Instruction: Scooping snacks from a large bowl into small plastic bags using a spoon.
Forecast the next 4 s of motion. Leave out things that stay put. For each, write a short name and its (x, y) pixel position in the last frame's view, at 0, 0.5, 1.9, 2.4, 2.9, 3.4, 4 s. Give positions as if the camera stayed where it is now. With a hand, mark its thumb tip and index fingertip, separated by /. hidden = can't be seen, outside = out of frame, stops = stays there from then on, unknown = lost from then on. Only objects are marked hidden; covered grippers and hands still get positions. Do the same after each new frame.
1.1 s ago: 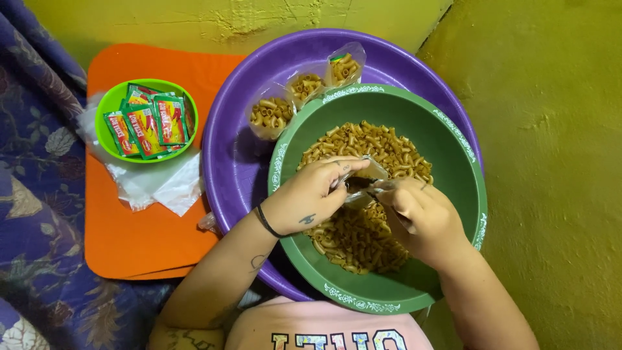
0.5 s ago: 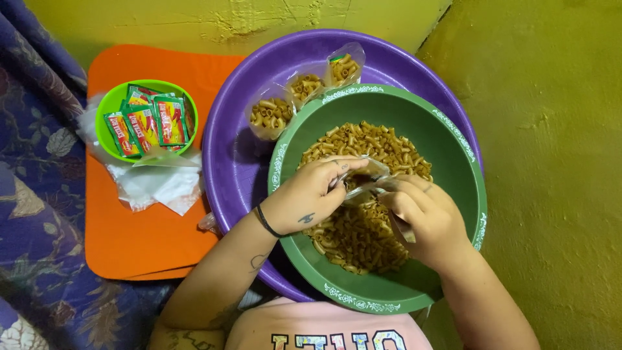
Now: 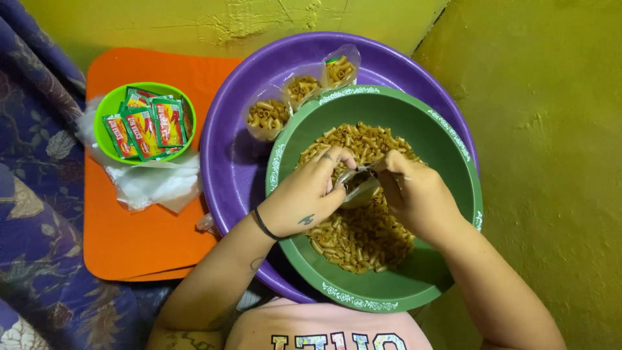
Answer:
metal spoon: (397, 183) (470, 176) (459, 228) (464, 236) (430, 224) (472, 230) (427, 235)
left hand: (339, 188)/(353, 166) (315, 151)/(343, 144) (367, 230)/(377, 182) (369, 223)/(376, 185) (363, 228)/(372, 196) (365, 216)/(373, 182) (356, 229)/(369, 166)
right hand: (381, 171)/(385, 176) (418, 170)/(431, 172) (405, 195)/(426, 209) (415, 200)/(422, 207) (395, 190)/(404, 204) (424, 189)/(438, 197) (389, 204)/(395, 212)

